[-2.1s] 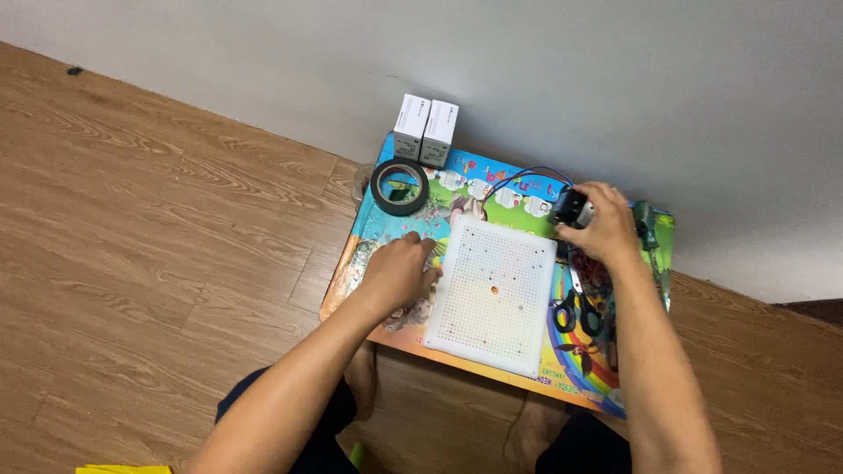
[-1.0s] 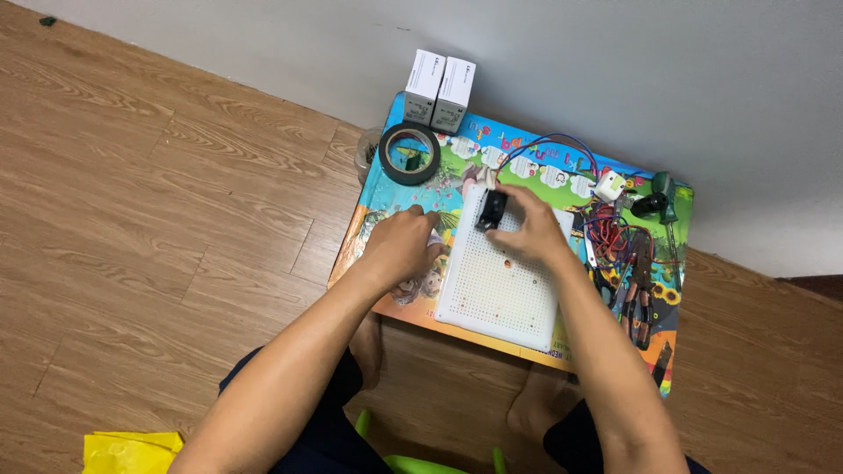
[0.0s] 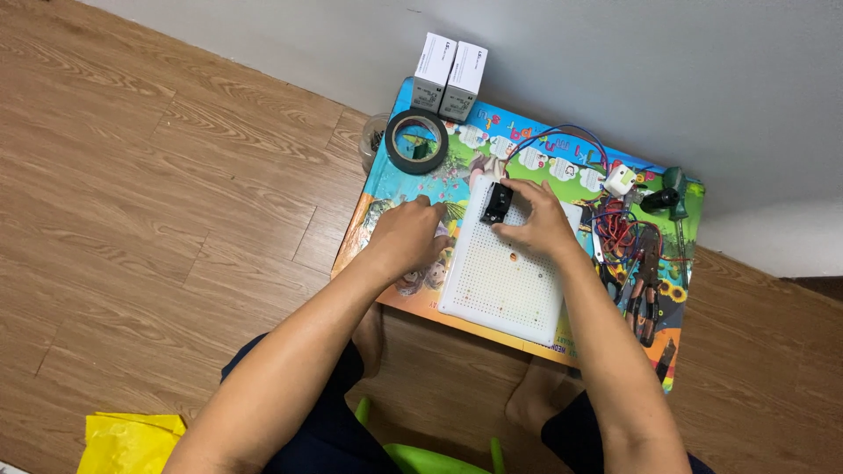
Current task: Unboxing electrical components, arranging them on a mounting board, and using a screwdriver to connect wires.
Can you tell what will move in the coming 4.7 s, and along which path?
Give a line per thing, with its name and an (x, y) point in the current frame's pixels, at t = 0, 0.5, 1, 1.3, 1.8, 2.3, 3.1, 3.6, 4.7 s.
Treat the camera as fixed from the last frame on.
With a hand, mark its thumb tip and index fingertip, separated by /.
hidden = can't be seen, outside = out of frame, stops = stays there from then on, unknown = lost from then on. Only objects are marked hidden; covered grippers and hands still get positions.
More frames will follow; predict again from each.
white switch with green rocker: (619, 180) (619, 180) (619, 180) (619, 180) (619, 180) (619, 180) (639, 179) (549, 288) (474, 291)
left hand: (444, 242)/(440, 215) (447, 243)/(442, 215) (441, 242)/(435, 220) (432, 250)/(428, 237) (456, 263)/(455, 242) (482, 271)/(481, 244) (444, 244)/(440, 218) (459, 225)/(453, 198) (440, 214)/(435, 190)
right hand: (494, 228)/(502, 180) (494, 233)/(509, 172) (535, 170)/(549, 145) (482, 323)/(478, 324) (564, 352)/(554, 335) (639, 228)/(643, 209) (620, 199)/(649, 165) (533, 307)/(560, 265) (468, 313)/(478, 267)

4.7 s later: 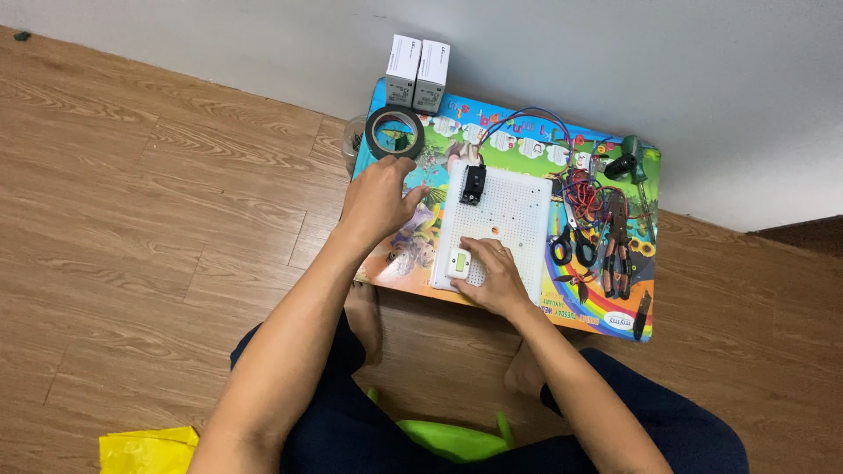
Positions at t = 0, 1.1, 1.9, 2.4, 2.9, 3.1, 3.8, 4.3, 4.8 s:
white switch with green rocker: (460, 263) (489, 245) (465, 259) stops
left hand: (419, 190)/(412, 169) (420, 193)/(410, 170) (423, 198)/(417, 175) (427, 198)/(420, 175) (429, 201)/(425, 177) (429, 203)/(424, 177) (425, 200)/(422, 176) (425, 195)/(422, 174) (394, 179)/(402, 170)
right hand: (457, 285)/(461, 241) (479, 263)/(495, 228) (460, 280)/(470, 241) (454, 282)/(460, 243) (456, 281)/(460, 240) (455, 288)/(461, 239) (555, 210)/(555, 204) (613, 171)/(636, 147) (618, 247)/(617, 240)

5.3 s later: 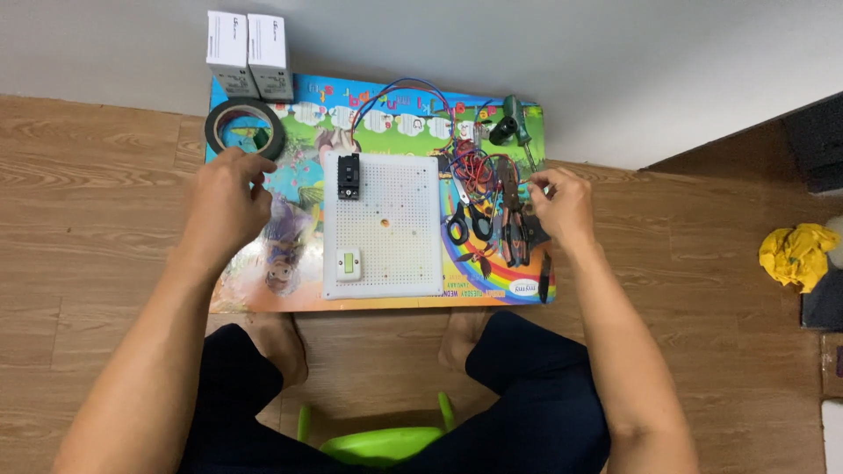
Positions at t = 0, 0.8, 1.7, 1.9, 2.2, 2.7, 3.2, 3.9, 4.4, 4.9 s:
left hand: (258, 191)/(272, 174) (353, 230)/(356, 216) (323, 212)/(323, 191) (323, 212)/(323, 190) (323, 213)/(323, 190) (323, 213)/(325, 191) (319, 212)/(321, 191) (319, 214)/(318, 189) (318, 209)/(305, 191) (321, 205)/(305, 185)
right hand: (532, 190)/(532, 181) (497, 124)/(498, 120) (407, 269)/(384, 258) (399, 275)/(398, 255) (402, 253)/(403, 241) (396, 272)/(395, 261) (395, 274)/(393, 263) (394, 282)/(396, 263) (273, 45)/(318, 44) (299, 46)/(315, 50)

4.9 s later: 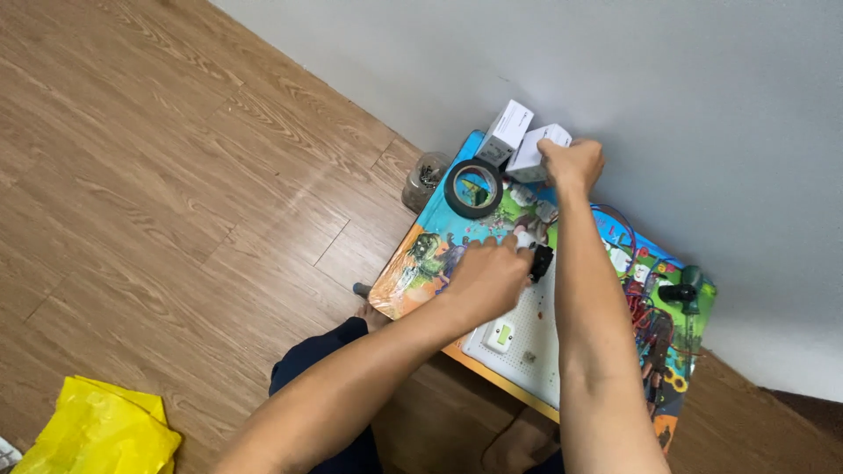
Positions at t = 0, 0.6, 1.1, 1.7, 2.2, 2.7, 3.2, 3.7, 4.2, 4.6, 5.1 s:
white and grey cardboard box: (536, 154) (563, 283) (586, 335) (584, 316) (583, 351) (583, 362) (588, 378) (596, 386) (568, 301) (566, 192) (552, 164)
grey and white overload relay: hidden hidden hidden hidden hidden (601, 375) (615, 394) (624, 405) (715, 398) (771, 390) (712, 364)
left hand: (524, 283)/(519, 260) (535, 307)/(584, 245) (558, 357)/(616, 304) (558, 353)/(599, 275) (545, 376)/(608, 311) (546, 391)/(615, 332) (551, 409)/(620, 347) (553, 399)/(644, 352) (564, 351)/(570, 273) (551, 220)/(559, 158) (550, 195)/(538, 125)
right hand: (549, 148)/(558, 155) (566, 296)/(601, 259) (638, 353)/(677, 301) (579, 435)/(584, 403) (621, 382)/(638, 338) (578, 379)/(608, 360) (592, 401)/(618, 372) (596, 404)/(625, 390) (728, 432)/(780, 396) (804, 429)/(806, 399) (731, 387)/(772, 360)

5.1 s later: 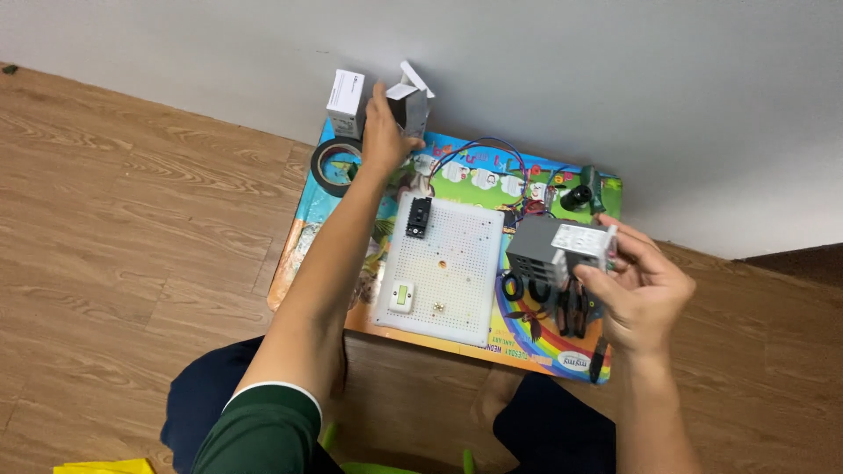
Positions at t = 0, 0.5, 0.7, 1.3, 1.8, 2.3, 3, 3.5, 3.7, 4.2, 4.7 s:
grey and white overload relay: (560, 250) (494, 220) (479, 222) (471, 221) (475, 217) (479, 213) (474, 217) stops
left hand: (423, 144)/(378, 81) (413, 212)/(420, 176) (424, 336)/(426, 324) (403, 343)/(405, 328) (460, 247)/(472, 169) (457, 242)/(490, 178) (453, 246)/(479, 196) stops
right hand: (578, 265)/(610, 226) (501, 228)/(514, 192) (483, 225)/(487, 192) (476, 230)/(479, 197) (476, 225)/(478, 193) (476, 226)/(483, 188) (482, 250)/(481, 217) (479, 250)/(480, 218) (478, 250)/(480, 220) (480, 251)/(483, 223) (480, 251)/(481, 217)

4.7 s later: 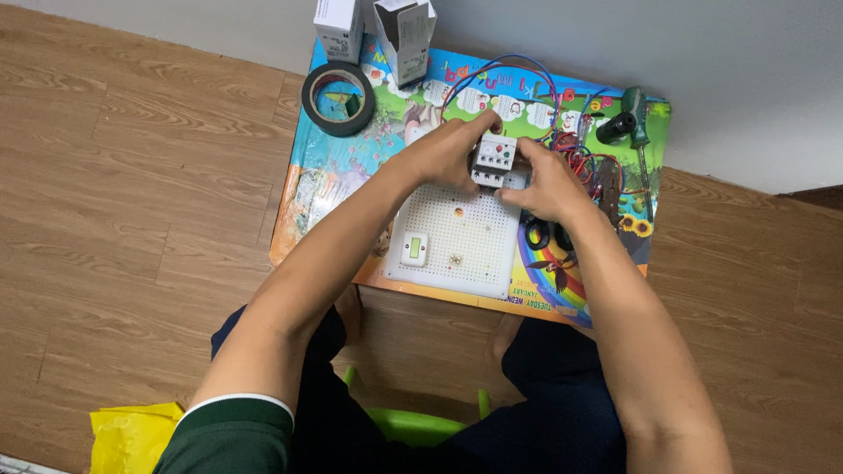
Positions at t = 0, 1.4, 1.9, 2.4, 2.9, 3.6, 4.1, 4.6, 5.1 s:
white and grey cardboard box: (406, 41) (406, 41) (406, 41) (406, 41) (406, 41) (334, 39) (408, 48) (400, 54) (315, 95)
white and grey cardboard box: (339, 26) (339, 26) (339, 26) (339, 26) (339, 26) (339, 26) (345, 11) outside (385, 207)
left hand: (468, 195)/(498, 135) (465, 197)/(496, 137) (464, 196)/(495, 137) (461, 194)/(488, 137) (463, 196)/(483, 140) (333, 37)/(350, 25) (363, 48)/(318, 10) (347, 33)/(318, 8) (395, 301)/(375, 148)
right hand: (500, 196)/(502, 154) (496, 196)/(503, 161) (498, 196)/(502, 161) (496, 195)/(502, 159) (491, 197)/(499, 164) (390, 68)/outside (455, 48)/(478, 67) (444, 27)/(477, 8) (389, 267)/(402, 167)

